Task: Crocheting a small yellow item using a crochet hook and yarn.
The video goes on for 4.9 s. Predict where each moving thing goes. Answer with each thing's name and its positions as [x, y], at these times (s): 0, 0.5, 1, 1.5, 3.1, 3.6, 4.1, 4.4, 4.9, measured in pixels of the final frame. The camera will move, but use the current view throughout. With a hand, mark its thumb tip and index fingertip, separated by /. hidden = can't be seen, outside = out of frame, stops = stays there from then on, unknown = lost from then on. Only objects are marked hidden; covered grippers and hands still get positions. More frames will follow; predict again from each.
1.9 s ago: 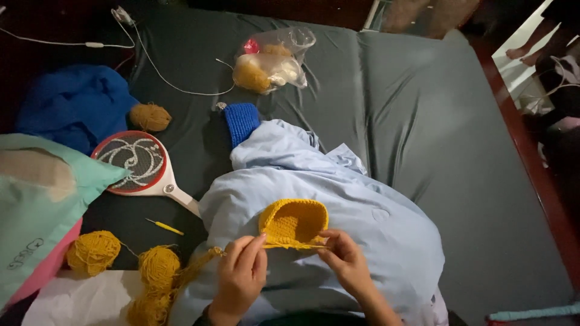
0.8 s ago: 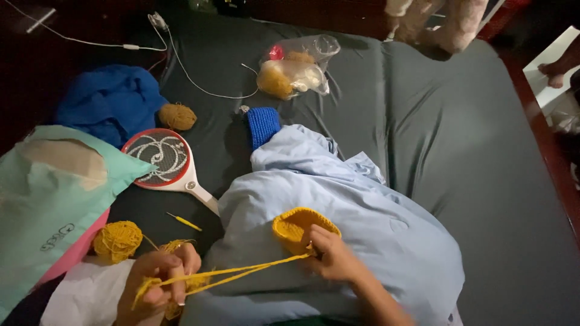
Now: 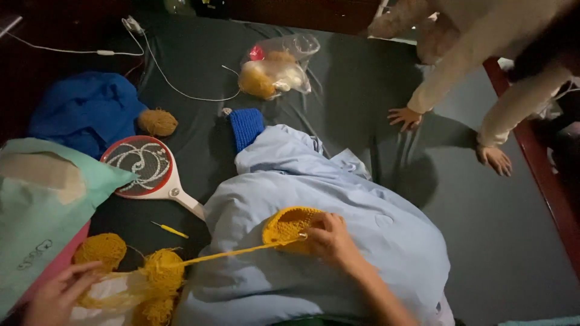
yellow crocheted piece: [292, 228] [308, 228] [300, 227] [360, 212] hidden hidden hidden [425, 216] [427, 220]
silver crochet hook: [303, 235] [302, 243] [318, 226] [380, 205] hidden hidden hidden [447, 201] [458, 205]
loosely wound yellow yarn ball: [101, 252] [101, 252] [101, 252] [101, 252] hidden [75, 283] stops
left hand: [96, 271]/[104, 265] [299, 240]/[306, 239] [253, 270]/[257, 259] [261, 252]/[256, 234] unknown
right hand: [311, 237]/[306, 232] [307, 242]/[302, 241] [324, 238]/[319, 234] [377, 213]/[377, 217] unknown

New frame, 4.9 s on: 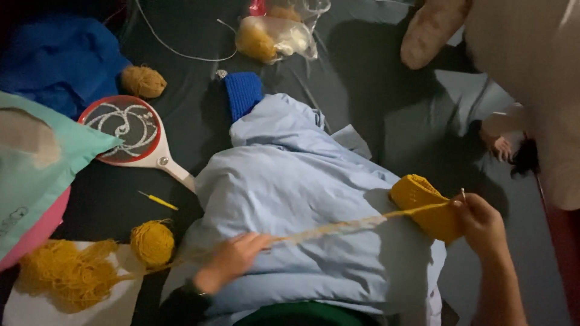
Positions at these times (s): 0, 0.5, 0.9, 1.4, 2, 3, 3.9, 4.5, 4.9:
yellow crocheted piece: [428, 207] [428, 192] [451, 192] [486, 213] [478, 216] [491, 215] [374, 177] [322, 246] [319, 244]
silver crochet hook: [463, 195] [455, 174] [485, 174] [529, 198] [518, 200] [536, 201] hidden hidden [316, 239]
left hand: [263, 248]/[268, 242] [43, 269]/[55, 256] [52, 283]/[57, 278] [265, 241]/[264, 228] [255, 225]/[256, 234] [233, 253]/[225, 211] [77, 213]/[71, 221] [322, 244]/[323, 240] [311, 244]/[302, 250]
right hand: [457, 203]/[452, 205] [452, 183]/[446, 185] [478, 182]/[473, 182] [519, 201]/[514, 208] [507, 206]/[504, 209] [521, 204]/[522, 210] [408, 187]/[406, 188] [332, 235]/[341, 229] [328, 247]/[331, 239]

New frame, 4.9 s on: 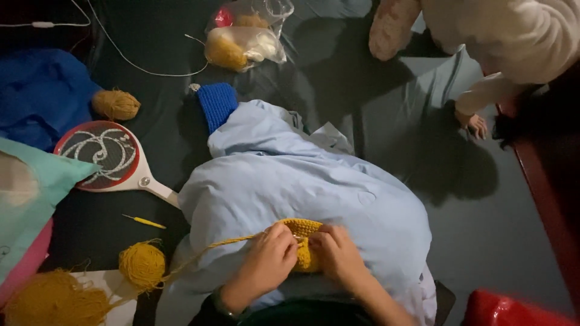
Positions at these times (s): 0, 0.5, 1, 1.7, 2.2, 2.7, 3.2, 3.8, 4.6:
yellow crocheted piece: [304, 243] [284, 244] [297, 257] [294, 254] [290, 250] [286, 236] [296, 231] [290, 228] [292, 234]
silver crochet hook: [301, 238] [300, 244] [320, 289] [326, 278] [321, 268] [308, 231] [310, 227] [306, 221] [304, 234]
left hand: [295, 244]/[286, 251] [287, 258]/[284, 256] [241, 280]/[241, 284] [240, 264]/[246, 256] [245, 252]/[249, 244] [187, 232]/[189, 217] [300, 233]/[311, 204] [271, 238]/[275, 223] [296, 244]/[302, 213]
right hand: [314, 245]/[316, 237] [310, 252]/[301, 236] [330, 271]/[336, 279] [334, 267]/[339, 264] [331, 261]/[331, 258] [313, 240]/[305, 228] [316, 238]/[315, 222] [313, 231]/[318, 228] [323, 240]/[311, 231]

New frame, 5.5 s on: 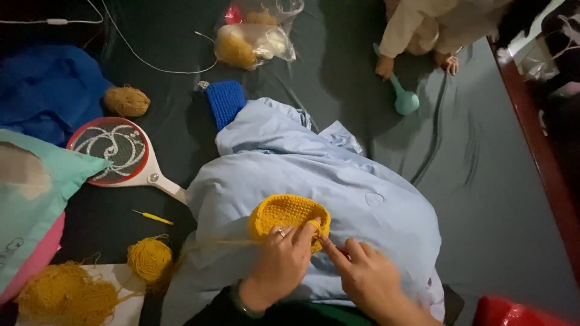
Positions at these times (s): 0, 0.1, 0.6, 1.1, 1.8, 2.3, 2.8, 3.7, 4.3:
yellow crocheted piece: [290, 220] [290, 219] [292, 221] [293, 233] [299, 229] [293, 237] [311, 243] [296, 253] [310, 258]
silver crochet hook: [319, 237] [319, 237] [308, 227] [324, 244] [317, 237] [322, 230] [327, 246] [330, 256] [315, 254]
left hand: [311, 239]/[317, 224] [312, 239]/[317, 224] [311, 239]/[302, 216] [298, 244]/[309, 223] [311, 248]/[313, 224] [321, 253]/[316, 219] [325, 257]/[328, 225] [306, 269]/[328, 246] [305, 269]/[319, 247]
right hand: [345, 260]/[322, 239] [344, 259]/[321, 240] [318, 243]/[321, 241] [342, 252]/[347, 257] [328, 245]/[315, 239] [329, 246]/[328, 244] [346, 255]/[340, 250] [351, 260]/[345, 259] [336, 266]/[322, 253]

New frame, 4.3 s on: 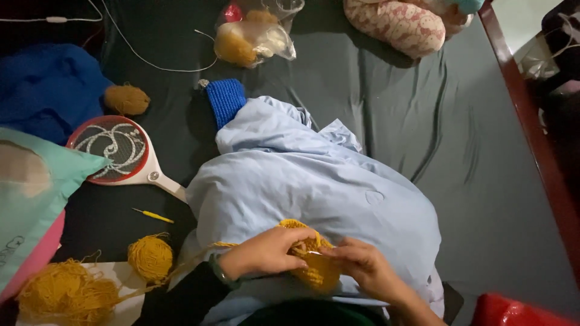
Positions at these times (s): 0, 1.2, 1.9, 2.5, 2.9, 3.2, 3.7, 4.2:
yellow crocheted piece: [310, 256] [297, 212] [316, 233] [294, 231] [301, 234] [312, 249] [306, 248] [300, 258]
silver crochet hook: [315, 253] [314, 219] [315, 233] [329, 235] [328, 238] [320, 247] [329, 246] [328, 255]
left hand: [305, 267]/[319, 246] [311, 231]/[307, 210] [305, 243]/[310, 238] [326, 250]/[320, 231] [326, 254]/[318, 210] [320, 257]/[319, 243] [308, 258]/[320, 240] [308, 264]/[303, 255]
right hand: [336, 264]/[322, 251] [324, 234]/[330, 227] [342, 250]/[326, 231] [334, 247]/[331, 244] [335, 251]/[336, 243] [339, 255]/[332, 250] [354, 252]/[341, 248] [342, 260]/[336, 252]

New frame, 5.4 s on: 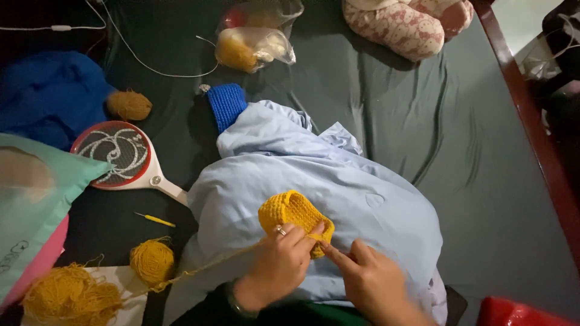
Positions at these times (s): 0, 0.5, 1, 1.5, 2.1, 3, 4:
yellow crocheted piece: [295, 220] [300, 239] [307, 245] [303, 237] [306, 218] [321, 245] [312, 264]
silver crochet hook: [319, 242] [312, 241] [320, 242] [316, 243] [315, 223] [315, 239] [318, 245]
left hand: [310, 248]/[324, 224] [303, 248]/[306, 240] [306, 256]/[302, 254] [302, 246]/[308, 237] [316, 236]/[308, 208] [305, 249]/[303, 247] [314, 255]/[314, 237]
right hand: [346, 261]/[326, 245] [341, 258]/[320, 242] [339, 254]/[323, 243] [340, 261]/[319, 245] [324, 241]/[321, 236] [341, 257]/[326, 238] [338, 258]/[336, 253]

